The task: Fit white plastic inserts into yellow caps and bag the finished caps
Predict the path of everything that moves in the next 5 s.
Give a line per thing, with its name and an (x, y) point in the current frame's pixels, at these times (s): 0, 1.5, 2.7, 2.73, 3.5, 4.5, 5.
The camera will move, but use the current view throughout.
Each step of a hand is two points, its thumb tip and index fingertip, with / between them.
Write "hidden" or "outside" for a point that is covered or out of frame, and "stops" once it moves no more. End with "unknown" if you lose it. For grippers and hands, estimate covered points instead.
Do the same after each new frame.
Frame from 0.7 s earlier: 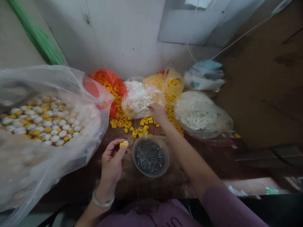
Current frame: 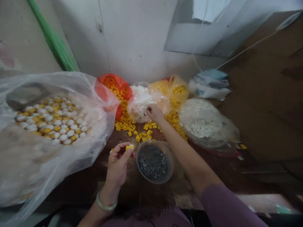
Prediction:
yellow plastic cap: (130, 148) (128, 170) (135, 148) (136, 148) (137, 154) (143, 159) (142, 159)
left hand: (132, 148)/(129, 144) (130, 169)/(132, 168) (136, 150)/(132, 143) (136, 151)/(133, 144) (138, 155)/(136, 150) (146, 164)/(141, 158) (143, 160)/(140, 154)
right hand: (146, 112)/(145, 111) (148, 137)/(144, 138) (137, 148)/(131, 145) (138, 148)/(131, 145) (147, 158)/(147, 159) (145, 158)/(142, 160) (161, 143)/(155, 138)

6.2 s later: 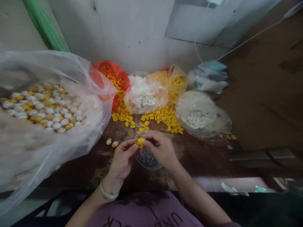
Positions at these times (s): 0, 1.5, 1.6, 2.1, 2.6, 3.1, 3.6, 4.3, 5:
yellow plastic cap: (140, 144) (136, 146) (136, 146) (134, 142) (135, 141) (139, 144) (141, 145) (143, 146) (146, 149)
white plastic insert: hidden hidden hidden hidden hidden hidden (193, 117) (196, 118) (146, 143)
left hand: (139, 146)/(137, 140) (137, 147)/(136, 142) (137, 147)/(136, 143) (136, 143)/(132, 138) (137, 143)/(132, 138) (142, 145)/(137, 140) (145, 147)/(139, 140) (145, 150)/(140, 143) (146, 151)/(147, 149)
right hand: (142, 141)/(141, 138) (137, 147)/(137, 139) (137, 146)/(137, 140) (185, 121)/(183, 120) (189, 124)/(185, 123) (189, 126)/(186, 123) (194, 118)/(192, 117) (196, 119)/(193, 118) (150, 144)/(145, 142)

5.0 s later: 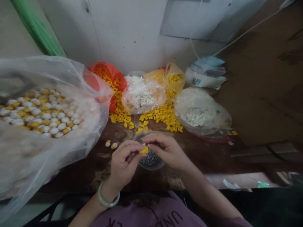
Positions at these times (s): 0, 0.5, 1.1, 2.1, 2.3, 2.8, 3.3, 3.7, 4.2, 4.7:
yellow plastic cap: (144, 150) (142, 153) (140, 144) (127, 137) (126, 137) (131, 143) (131, 145) (130, 143) (122, 142) (118, 154)
white plastic insert: (144, 144) (145, 152) hidden hidden hidden hidden hidden hidden hidden hidden
white plastic insert: hidden hidden hidden (141, 100) (130, 117) (129, 142) (124, 142) (124, 142) (121, 140) (113, 150)
left hand: (144, 152)/(144, 150) (139, 152)/(143, 152) (137, 144)/(137, 133) (125, 136)/(125, 131) (125, 136)/(124, 133) (135, 144)/(130, 139) (136, 148)/(129, 143) (135, 146)/(128, 142) (126, 142)/(122, 138) (116, 139)/(117, 140)
right hand: (148, 144)/(143, 143) (141, 155)/(142, 151) (142, 147)/(135, 140) (142, 102)/(142, 104) (137, 119)/(138, 121) (138, 142)/(136, 145) (134, 143)/(129, 143) (139, 141)/(133, 142) (141, 140)/(136, 131) (139, 124)/(138, 125)

